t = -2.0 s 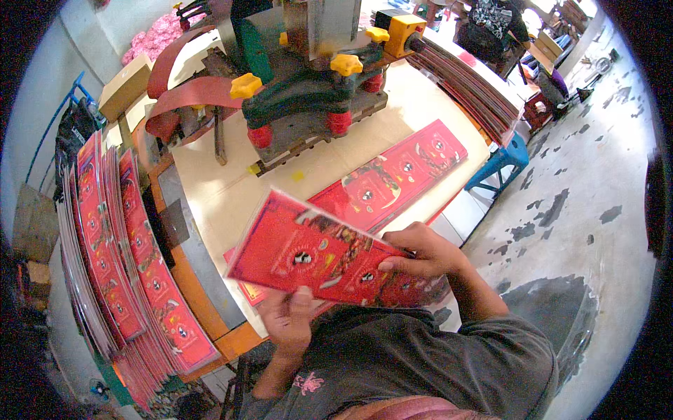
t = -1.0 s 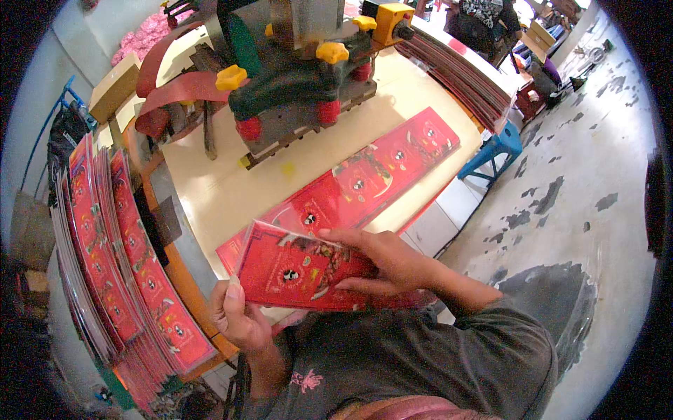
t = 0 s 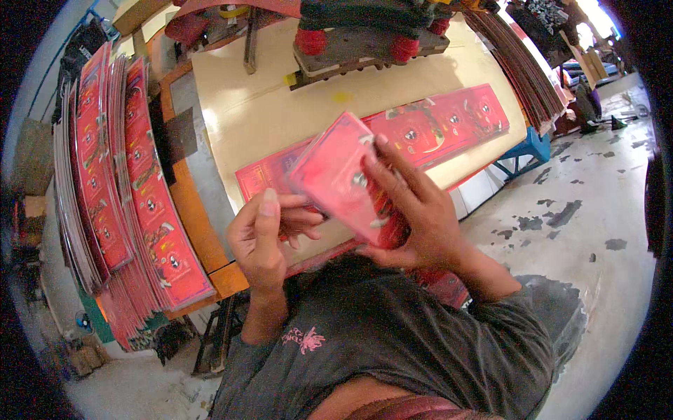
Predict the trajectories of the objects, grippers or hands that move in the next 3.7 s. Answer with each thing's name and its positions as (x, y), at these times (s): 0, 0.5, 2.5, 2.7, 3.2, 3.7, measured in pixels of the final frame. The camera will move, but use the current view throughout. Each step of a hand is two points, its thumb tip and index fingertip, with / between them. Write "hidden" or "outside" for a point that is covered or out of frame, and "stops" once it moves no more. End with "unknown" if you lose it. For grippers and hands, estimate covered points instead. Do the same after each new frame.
long red printed card in clear plastic sleeve: (376, 210) (448, 186) (434, 178) stops
left hand: (268, 196)/(295, 196) (296, 205)/(305, 203) (302, 210)/(308, 206) stops
right hand: (367, 249)/(370, 162) (408, 161)/(423, 100) (382, 134)/(407, 85) stops

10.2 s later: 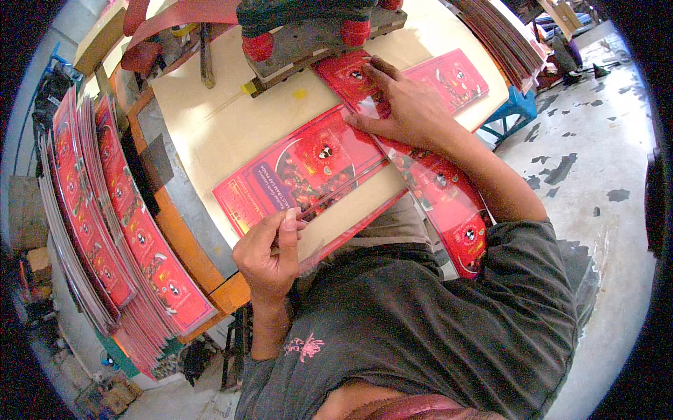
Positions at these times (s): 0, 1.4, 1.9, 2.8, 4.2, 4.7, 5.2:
long red printed card in clear plastic sleeve: (413, 156) (416, 159) (417, 156) (418, 156) (405, 180) (391, 198) (391, 181)
left hand: (290, 214)/(293, 209) (292, 212)/(293, 209) (293, 209)/(295, 208) (294, 211)/(294, 209) (287, 220)/(288, 209) (302, 216)/(300, 218) (299, 223)/(297, 224)
right hand: (352, 124)/(368, 68) (353, 123)/(372, 71) (355, 126)/(371, 74) (355, 124)/(370, 72) (406, 218)/(373, 141) (404, 229)/(369, 164) (408, 229)/(371, 147)

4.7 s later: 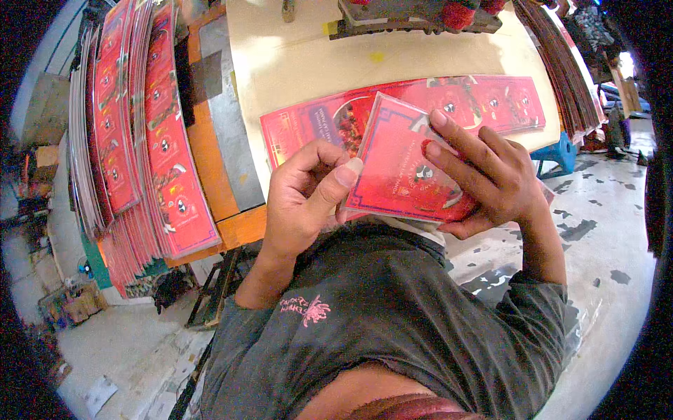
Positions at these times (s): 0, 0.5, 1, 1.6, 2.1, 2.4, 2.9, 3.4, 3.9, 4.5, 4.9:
long red printed card in clear plastic sleeve: (444, 181) (450, 164) (449, 165) (446, 172) (434, 200) (433, 202) (433, 203) (431, 207) (426, 211) stops
left hand: (354, 167)/(348, 170) (348, 174)/(343, 174) (350, 177)/(345, 175) (339, 179)/(336, 184) (341, 167)/(336, 167) (336, 167)/(335, 172) (327, 155)/(333, 159) (333, 150)/(334, 153) (327, 149)/(333, 155) (333, 150)/(331, 152) (332, 148)/(332, 150)
right hand: (440, 217)/(434, 142) (445, 218)/(440, 127) (446, 219)/(441, 126) (443, 217)/(429, 134) (434, 241)/(413, 170) (432, 243)/(412, 172) (432, 242)/(411, 173) (430, 241)/(406, 181) (435, 249)/(403, 187) (428, 249)/(403, 189) (428, 251)/(403, 189)

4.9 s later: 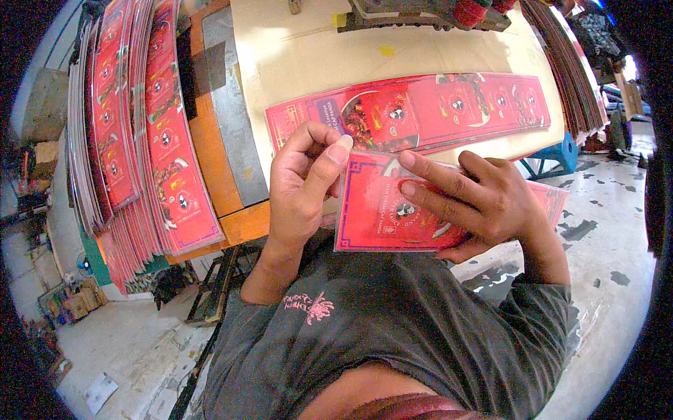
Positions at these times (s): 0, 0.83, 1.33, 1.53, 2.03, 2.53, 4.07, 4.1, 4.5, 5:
long red printed card in clear plastic sleeve: (436, 212) (437, 227) (433, 240) (452, 200) (451, 188) (474, 162) (465, 193) (464, 195) (465, 199) (467, 201)
left hand: (341, 143)/(341, 144) (333, 158)/(338, 164) (312, 182)/(317, 182) (243, 195)/(258, 190) (233, 175)/(253, 178) (241, 170)/(226, 158) (351, 156)/(340, 158) (350, 157)/(340, 159) (345, 163)/(341, 166) (342, 170)/(344, 173)
right hand: (436, 249)/(413, 186) (434, 256)/(408, 202) (434, 269)/(405, 217) (447, 255)/(431, 173) (452, 234)/(442, 152) (459, 205)/(468, 111) (445, 232)/(425, 164) (445, 232)/(424, 164) (447, 240)/(425, 169) (445, 246)/(423, 178)

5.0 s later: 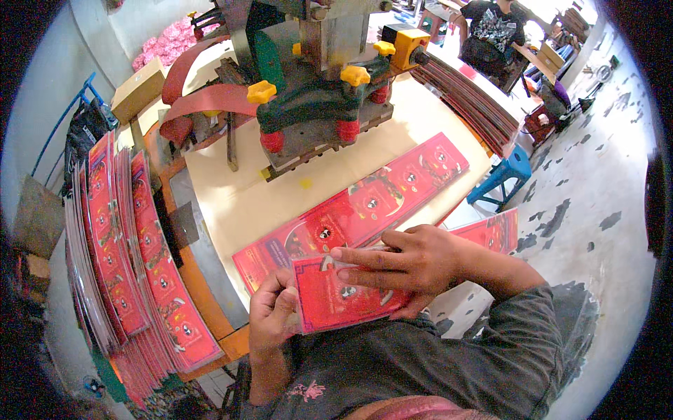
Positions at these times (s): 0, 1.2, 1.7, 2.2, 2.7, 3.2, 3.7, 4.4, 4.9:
long red printed card in clear plastic sleeve: (394, 276) (415, 231) (437, 196) (487, 190) (447, 219) (394, 203) (383, 210) (354, 214) (359, 213)
left hand: (290, 288)/(298, 289) (208, 332)/(226, 326) (285, 311)/(290, 306) (374, 331)/(364, 285) (357, 315)/(350, 297) (255, 286)/(243, 273) (252, 276)/(233, 263) stops
right hand: (394, 316)/(346, 276) (410, 276)/(386, 202) (414, 228)/(432, 136) (523, 106)/(526, 96) (508, 124)/(496, 120) (487, 144)/(480, 136) (482, 151)/(474, 141) (460, 151)/(456, 141) (479, 159)/(479, 152)

